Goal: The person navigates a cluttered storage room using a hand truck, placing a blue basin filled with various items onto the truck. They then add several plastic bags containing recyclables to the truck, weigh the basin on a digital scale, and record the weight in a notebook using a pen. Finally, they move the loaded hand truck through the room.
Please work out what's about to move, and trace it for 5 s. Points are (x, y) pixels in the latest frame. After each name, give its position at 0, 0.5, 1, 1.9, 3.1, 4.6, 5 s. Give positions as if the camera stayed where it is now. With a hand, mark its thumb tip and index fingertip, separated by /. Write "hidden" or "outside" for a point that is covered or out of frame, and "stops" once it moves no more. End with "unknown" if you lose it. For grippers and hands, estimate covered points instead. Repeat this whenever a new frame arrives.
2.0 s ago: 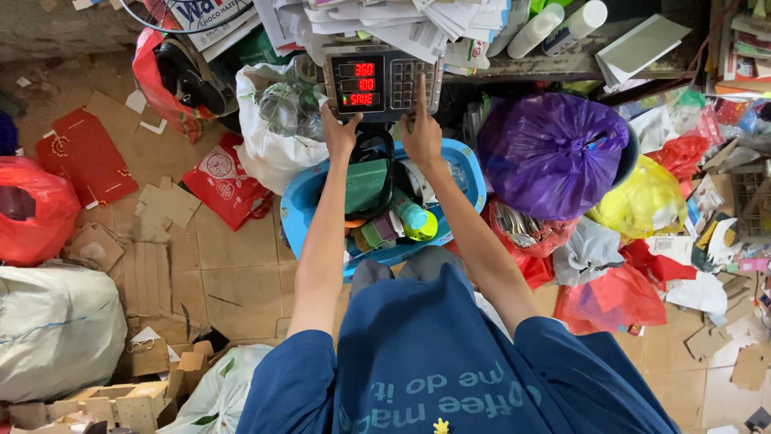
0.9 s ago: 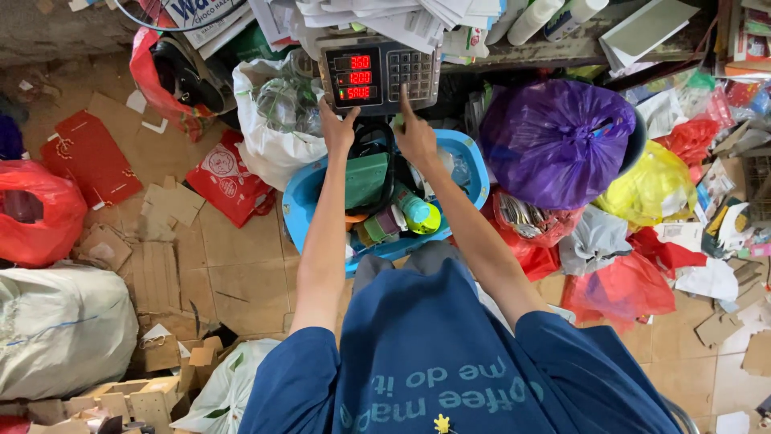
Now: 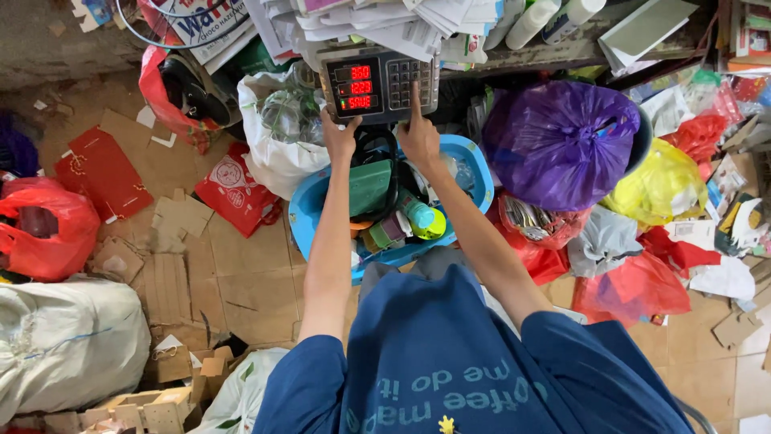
notebook: (646, 34) (646, 34) (646, 34) (646, 34) (673, 19) (389, 208) (416, 200)
left hand: (361, 117)/(334, 105) (362, 120)/(334, 106) (362, 120)/(335, 107) (360, 119)/(333, 106) (432, 121)/(420, 121) (377, 186)/(389, 178) (395, 190)/(408, 187)
right hand: (408, 129)/(421, 83) (412, 151)/(426, 108) (418, 145)/(431, 102) (412, 142)/(418, 98) (626, 57)/(630, 62) (427, 205)/(426, 188) (422, 200)/(425, 196)

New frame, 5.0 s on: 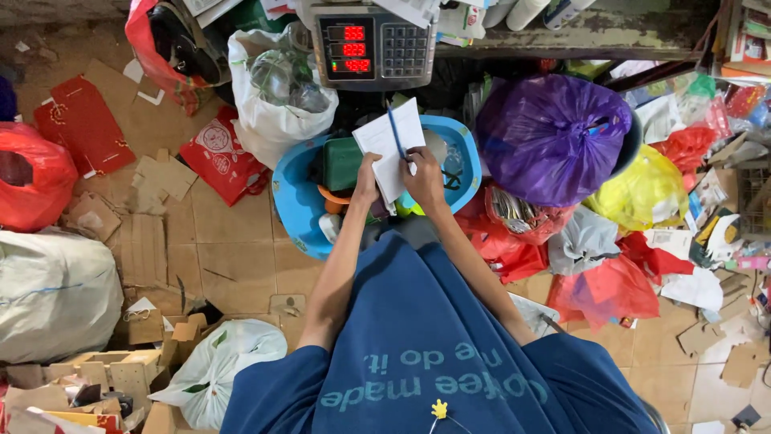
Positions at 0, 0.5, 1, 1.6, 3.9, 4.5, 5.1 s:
notebook: (390, 147) (404, 160) (371, 173) (378, 176) (373, 193) (369, 217) (396, 251)
blue pencil: (398, 136) (383, 141) (362, 150) (393, 163) (380, 184) (375, 212) (413, 237)
left hand: (377, 154)/(391, 154) (378, 163)/(388, 163) (361, 163)/(371, 163) (366, 162)/(374, 158) (371, 181)/(383, 173) (360, 208)/(376, 199) (389, 234)/(412, 233)
right hand: (402, 162)/(406, 158) (396, 147)/(385, 141) (388, 171)/(381, 156) (379, 190)/(373, 148) (373, 184)/(373, 175) (368, 203)/(373, 191) (408, 227)/(416, 213)

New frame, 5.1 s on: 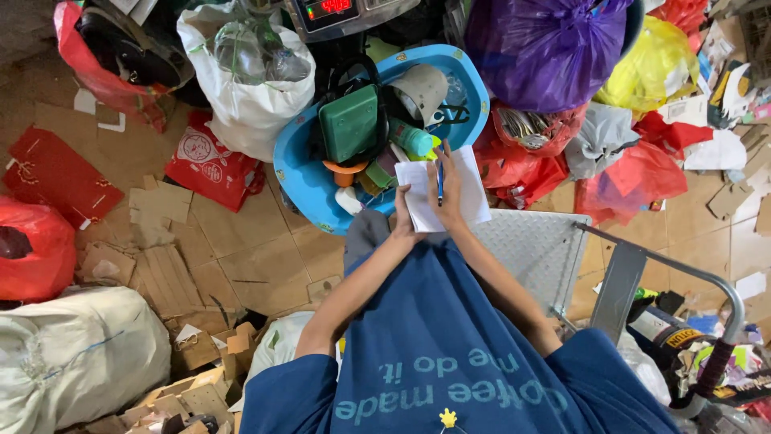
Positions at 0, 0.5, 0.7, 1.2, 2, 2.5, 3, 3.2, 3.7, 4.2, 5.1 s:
notebook: (442, 189) (478, 187) (478, 164) (487, 139) (522, 162) (536, 169) (534, 168) (533, 165) (535, 169) stops
blue pencil: (440, 176) (477, 178) (499, 160) (533, 156) (575, 218) (593, 224) (595, 217) (599, 213) (605, 211) (606, 214) (620, 220)
left hand: (408, 183)/(431, 175) (437, 187)/(460, 175) (438, 169)/(457, 157) (447, 153)/(455, 135) (456, 164)/(489, 149) (467, 170)/(499, 155) (466, 171)/(501, 159) (467, 170)/(499, 157) (471, 173)/(502, 160) (469, 174)/(500, 159) (473, 180)/(504, 165)
right hand: (432, 166)/(436, 148) (465, 167)/(466, 154) (473, 146)/(472, 140) (500, 129)/(499, 119) (494, 190)/(524, 196) (508, 194)/(537, 201) (506, 195)/(535, 203) (511, 191)/(542, 200) (515, 188)/(545, 201) (519, 188)/(547, 200) (525, 197)/(559, 207)

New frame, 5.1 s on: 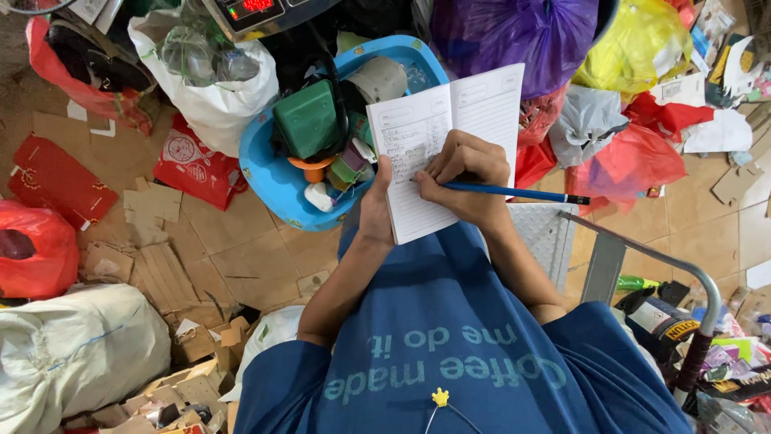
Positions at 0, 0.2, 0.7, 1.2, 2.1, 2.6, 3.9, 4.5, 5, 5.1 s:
notebook: (448, 149) (445, 149) (443, 149) (439, 150) (469, 128) (448, 161) (356, 207) (404, 188) (423, 190) (422, 187)
blue pencil: (508, 192) (508, 190) (512, 194) (518, 192) (560, 138) (492, 193) (381, 236) (468, 198) (476, 177) (473, 175)
left hand: (381, 158)/(422, 143) (378, 156)/(420, 142) (375, 161)/(418, 146) (374, 166)/(411, 147) (409, 153)/(442, 134) (374, 179)/(409, 166) (326, 250)/(340, 212) (367, 239)/(379, 201) (387, 245)/(397, 214) (387, 244)/(395, 216)
right hand: (417, 172)/(448, 180) (415, 168)/(446, 177) (419, 169)/(449, 180) (427, 168)/(457, 179) (467, 135)/(495, 142) (420, 165)/(445, 173) (317, 204)/(336, 213) (391, 179)/(413, 186) (399, 162)/(422, 169) (397, 159)/(420, 166)

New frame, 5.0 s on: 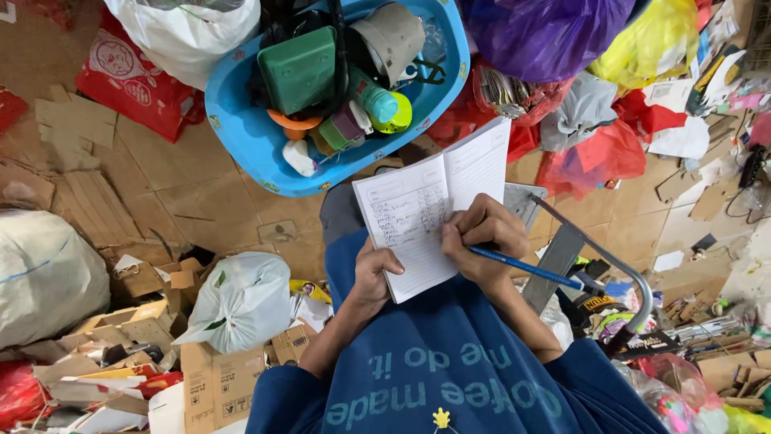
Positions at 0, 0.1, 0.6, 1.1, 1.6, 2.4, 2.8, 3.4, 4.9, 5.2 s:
notebook: (436, 210) (435, 206) (427, 204) (406, 211) (395, 219) (391, 224) (392, 232) (393, 232) (376, 192) (362, 185)
blue pencil: (528, 268) (526, 266) (526, 245) (494, 271) (477, 287) (470, 298) (483, 300) (485, 308) (393, 187) hidden
left hand: (392, 264)/(403, 229) (391, 262)/(401, 230) (387, 259)/(403, 220) (363, 259)/(384, 214) (351, 269)/(370, 226) (348, 275)/(365, 237) (349, 280)/(370, 237) (352, 284)/(370, 242) (343, 167)/(365, 132) (329, 159)/(338, 127)
right hand: (442, 221)/(469, 239) (440, 218)/(466, 236) (441, 217)/(468, 232) (406, 234)/(439, 248) (392, 243)/(421, 261) (391, 250)/(416, 269) (403, 256)/(431, 275) (408, 257)/(434, 279) (387, 190)/(354, 151) (354, 202)/(332, 162)

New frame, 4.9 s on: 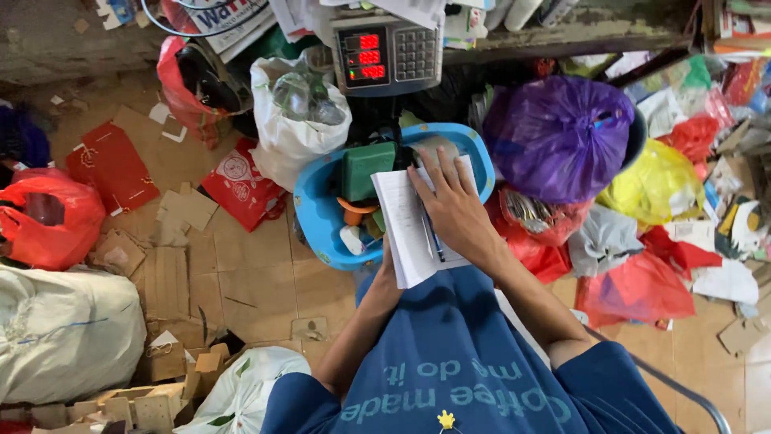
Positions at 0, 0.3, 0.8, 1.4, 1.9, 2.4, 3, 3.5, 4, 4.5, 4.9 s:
blue plastic basin filled with items: (388, 193) (388, 193) (388, 193) (388, 193) (388, 193) (388, 193) (388, 196) (391, 211) (364, 239) (351, 230) (395, 216)
notebook: (422, 222) (413, 208) (387, 204) (515, 175) (611, 27) (593, 33) (593, 33) (593, 33) (593, 33) hidden hidden
left hand: (398, 213)/(416, 194) (389, 202)/(398, 186) (382, 203)/(376, 190) (504, 173)/(483, 149) (575, 75)/(565, 53) (424, 195)/(421, 192) (292, 226)/(284, 232) (301, 235)/(289, 237) (240, 260)/(246, 269) (220, 229)/(225, 230) (298, 165)/(285, 171)
right hand: (432, 202)/(413, 169) (410, 199)/(401, 165) (394, 231)/(411, 205) (510, 199)/(525, 185) (596, 61)/(611, 54) (548, 88)/(551, 91) (471, 165)/(488, 157) (476, 169)/(497, 163) (455, 176)/(471, 172) (455, 185)/(471, 183) (482, 241)/(491, 248)

